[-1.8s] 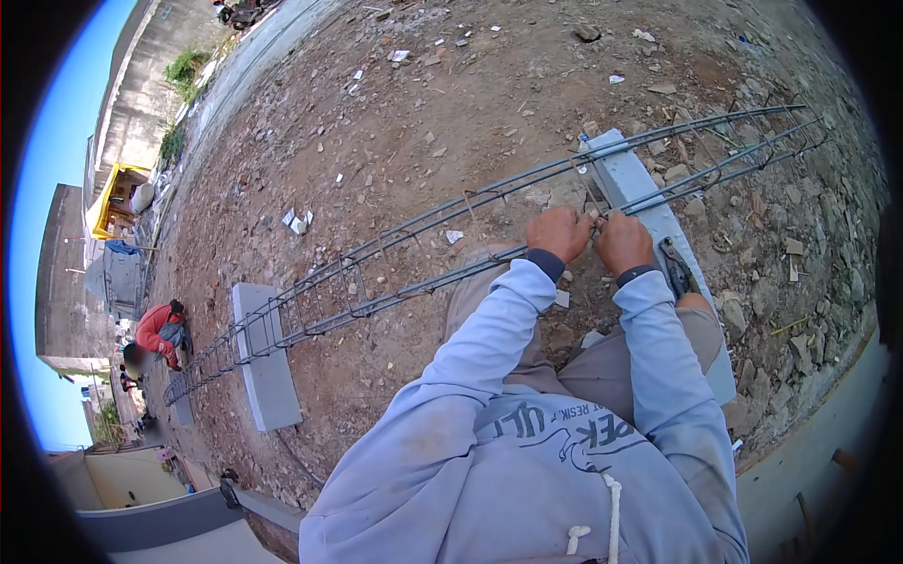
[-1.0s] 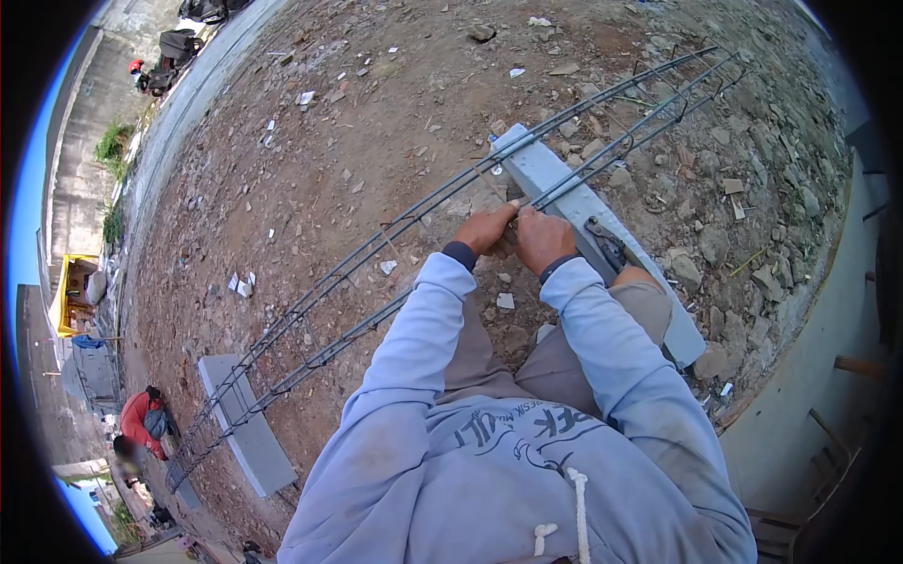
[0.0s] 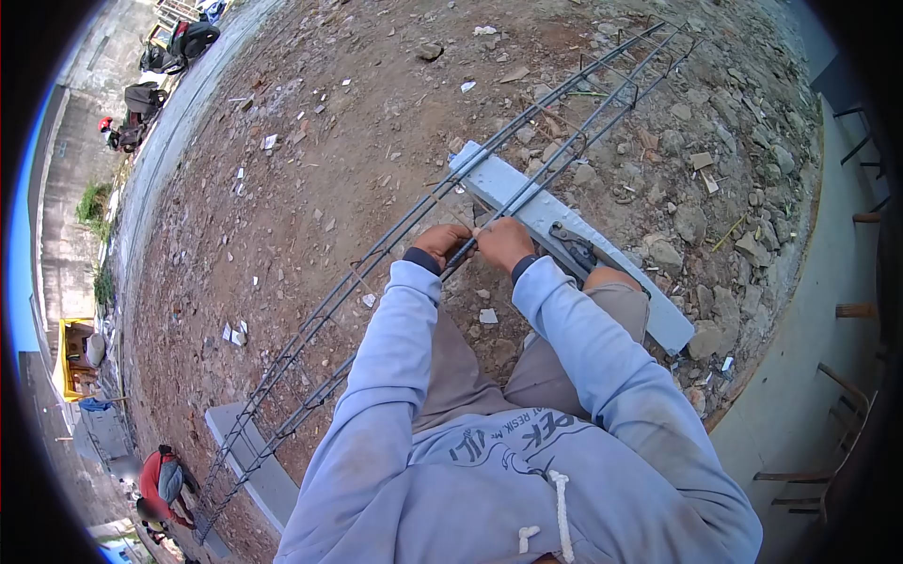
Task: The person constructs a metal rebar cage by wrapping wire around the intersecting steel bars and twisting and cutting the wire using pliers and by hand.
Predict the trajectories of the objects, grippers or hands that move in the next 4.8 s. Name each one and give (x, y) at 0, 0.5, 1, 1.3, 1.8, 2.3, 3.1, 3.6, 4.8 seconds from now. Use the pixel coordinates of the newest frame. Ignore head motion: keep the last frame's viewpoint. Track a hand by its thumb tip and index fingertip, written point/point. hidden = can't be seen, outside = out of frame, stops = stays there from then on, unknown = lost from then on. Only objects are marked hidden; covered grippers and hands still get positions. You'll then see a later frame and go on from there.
dark metal pliers: (576, 248) (576, 248) (576, 248) (576, 248) (576, 248) (576, 248) (576, 248) (586, 248) (532, 230)
thin tie wire: (474, 233) (474, 232) (475, 231) (477, 243) (468, 249) (458, 244) (475, 235) (476, 238) (481, 250)
left hand: (472, 231)/(474, 238) (467, 227)/(470, 231) (460, 234)/(462, 235) (469, 252)/(473, 235) (462, 251)/(464, 224) (459, 253)/(451, 220) (463, 251)/(473, 238) (472, 247)/(474, 236) (487, 273)/(486, 248)
right hand: (477, 230)/(490, 240) (479, 235)/(488, 242) (478, 236)/(487, 243) (484, 254)/(490, 250) (479, 271)/(486, 268) (473, 263)/(478, 255) (534, 229)/(557, 225) (601, 270)/(605, 238) (547, 245)/(533, 204)

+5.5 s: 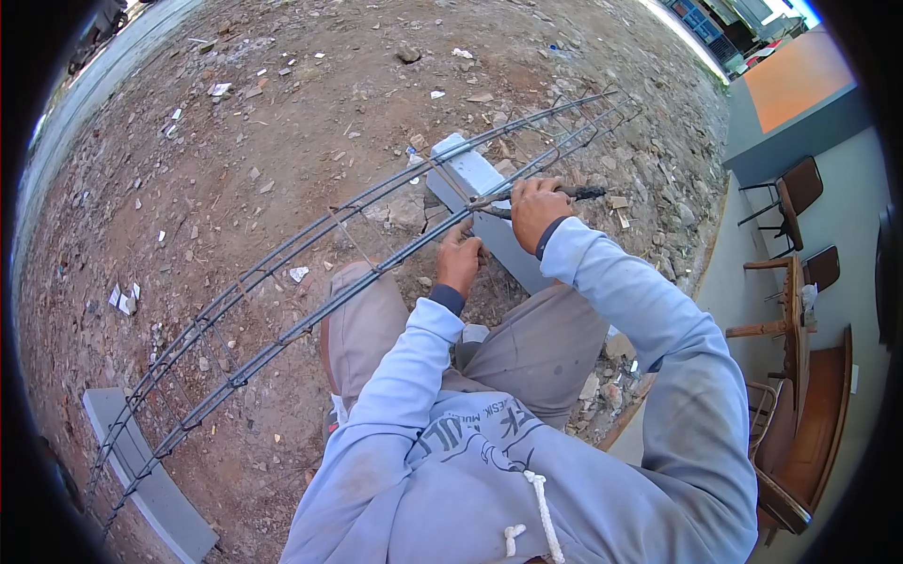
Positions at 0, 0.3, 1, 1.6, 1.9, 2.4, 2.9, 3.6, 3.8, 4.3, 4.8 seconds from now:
dark metal pliers: (533, 203) (527, 215) (529, 210) (514, 271) (517, 267) (529, 243) (530, 246) (524, 257) (520, 260) (511, 264) (519, 257)
thin tie wire: (470, 221) (466, 220) (467, 222) (479, 216) (479, 205) (476, 208) stops
left hand: (478, 240)/(473, 222) (472, 238)/(471, 222) (472, 238)/(474, 224) (481, 220)/(492, 222) (488, 199)/(495, 202) (493, 197)/(498, 209) (490, 198)/(510, 204) (481, 206)/(506, 218) (478, 206)/(505, 220) (484, 217)/(500, 212) (500, 217)/(503, 216)
right hand: (525, 210)/(533, 183) (516, 228)/(522, 218) (528, 216)/(534, 199) (498, 253)/(497, 267) (509, 250)/(516, 262) (551, 267)/(560, 247) (546, 277)/(562, 233) (533, 289)/(534, 289) (528, 289)/(532, 290) (518, 275)/(515, 281) (515, 295)/(554, 251)

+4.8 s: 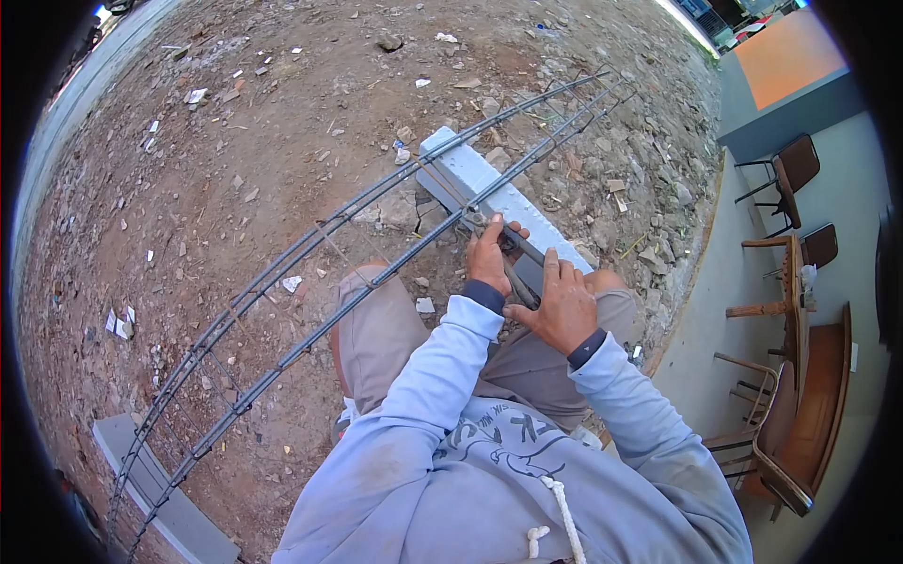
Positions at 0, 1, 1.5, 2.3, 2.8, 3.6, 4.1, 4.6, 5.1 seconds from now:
dark metal pliers: (519, 262) (536, 237) (536, 215) (535, 235) (536, 214) (535, 224) (552, 215) (619, 177) (586, 165)
thin tie wire: (473, 214) (479, 215) (479, 213) (478, 214) (479, 213) (480, 214) (511, 206) (527, 194) (504, 187)
left hand: (498, 219)/(500, 216) (498, 205)/(517, 213) (499, 193)/(522, 199) (499, 204)/(515, 211) (504, 192)/(517, 203) (498, 200)/(511, 206) (529, 201)/(528, 213) (522, 176)/(517, 190) (502, 167)/(489, 180)
right hand: (518, 304)/(556, 255) (547, 258)/(561, 270) (571, 221)/(570, 192) (547, 259)/(561, 262) (569, 226)/(571, 195) (561, 251)/(568, 223) (568, 247)/(569, 245) (607, 187)/(602, 194) (578, 179)/(575, 185)

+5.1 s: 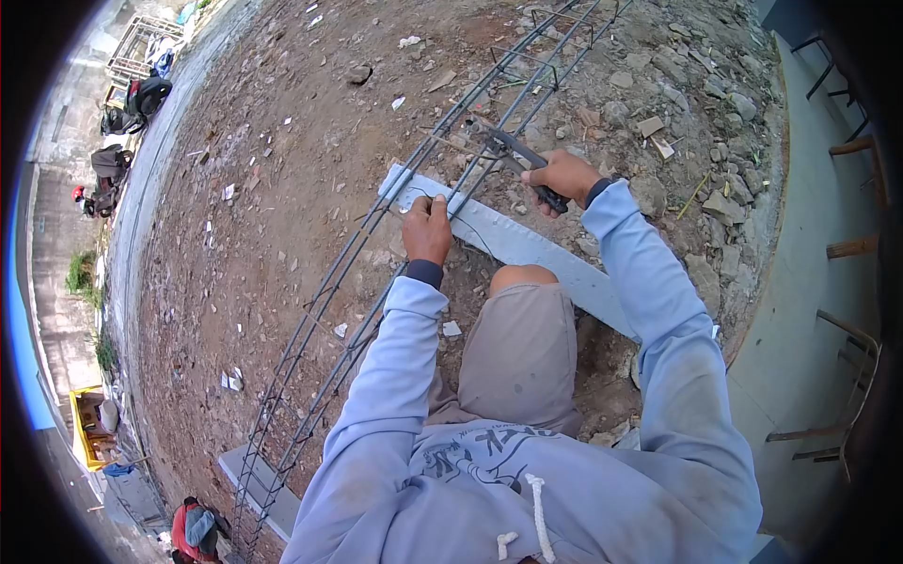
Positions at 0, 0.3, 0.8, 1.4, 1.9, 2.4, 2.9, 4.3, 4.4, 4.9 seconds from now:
dark metal pliers: (522, 157) (502, 176) (506, 167) (559, 273) (585, 270) stops
thin tie wire: (451, 214) (452, 211) (450, 209) (464, 186) (528, 125) (496, 158) (479, 163) (471, 163) stops
left hand: (437, 197)/(436, 212) (438, 191)/(438, 206) (440, 191)/(441, 205) (453, 168)/(460, 179) (490, 150)/(492, 159) (468, 156)/(466, 175) (471, 158)/(470, 171) (453, 146)/(467, 156) (453, 147)/(467, 157) (460, 149)/(468, 158)
right hand: (527, 174)/(531, 180) (507, 196)/(515, 199) (511, 186)/(518, 190) (573, 296)/(592, 261) (552, 171)/(549, 160) (522, 176)/(518, 171) (496, 163)/(491, 161) (486, 165)/(484, 162) stops

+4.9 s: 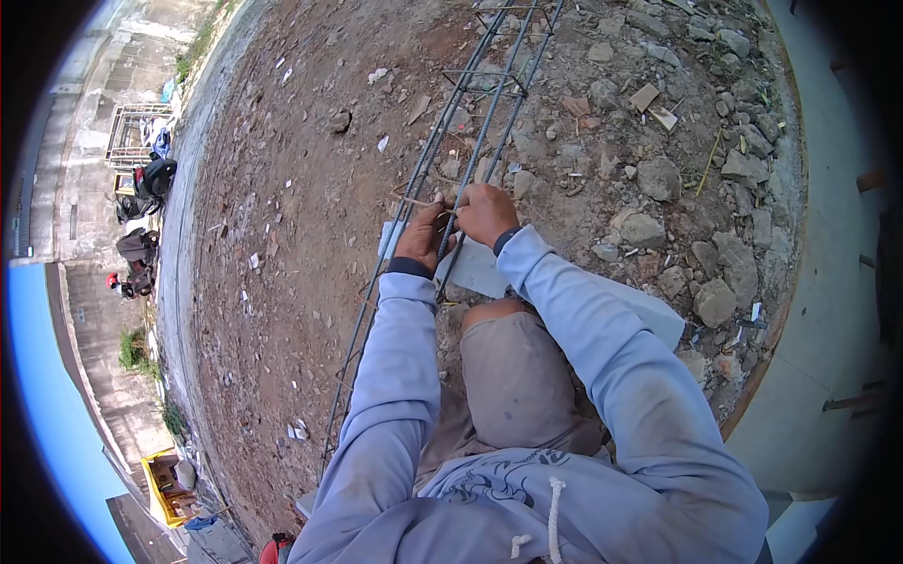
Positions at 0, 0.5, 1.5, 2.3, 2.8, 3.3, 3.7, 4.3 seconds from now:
left hand: (437, 199)/(449, 204) (442, 211)/(450, 199) (458, 229)/(457, 227) (453, 218)/(456, 217) (437, 212)/(442, 212) (427, 216)/(433, 213) (434, 220)/(434, 214) (445, 179)/(444, 169)
right hand: (465, 210)/(466, 207) (451, 218)/(453, 204) (454, 211)/(462, 209) (462, 227)/(457, 220) (466, 228)/(460, 224) (467, 228)/(461, 223) (465, 235)/(464, 231) (483, 248)/(481, 247)

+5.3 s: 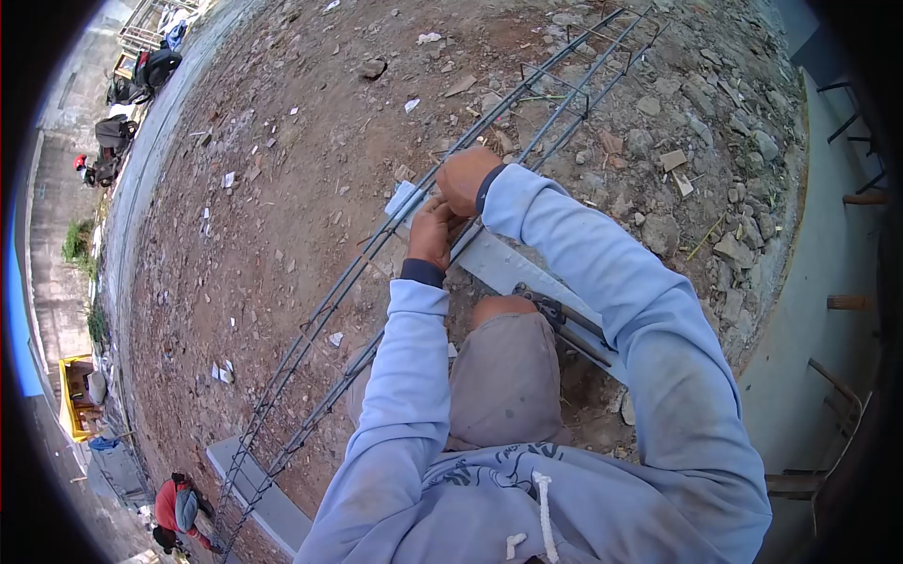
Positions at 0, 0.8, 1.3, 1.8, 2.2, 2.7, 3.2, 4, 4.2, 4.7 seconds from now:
dark metal pliers: (562, 316) (562, 316) (571, 306) (646, 327) (602, 326) (573, 222) (555, 199) (559, 242) (581, 252) (584, 229)
thin tie wire: (443, 200) (499, 204) (516, 204) (494, 231) (487, 238) (494, 237) (481, 225) (472, 195) (495, 200) (488, 190)
left hand: (453, 198)/(462, 194) (478, 205)/(482, 196) (515, 208)/(515, 225) (489, 230)/(501, 223) (485, 240)/(490, 241) (486, 244)/(496, 246) (474, 233)/(488, 242) (464, 195)/(496, 208) (505, 185)/(528, 184) (491, 183)/(514, 185)
right hand: (462, 199)/(460, 189) (539, 223)/(543, 237) (567, 340)/(571, 308) (617, 346)/(626, 343) (578, 333)/(600, 322) (537, 221)/(534, 154) (496, 194)/(505, 147) (486, 189)/(479, 214) (502, 193)/(516, 225) (512, 191)/(524, 223)

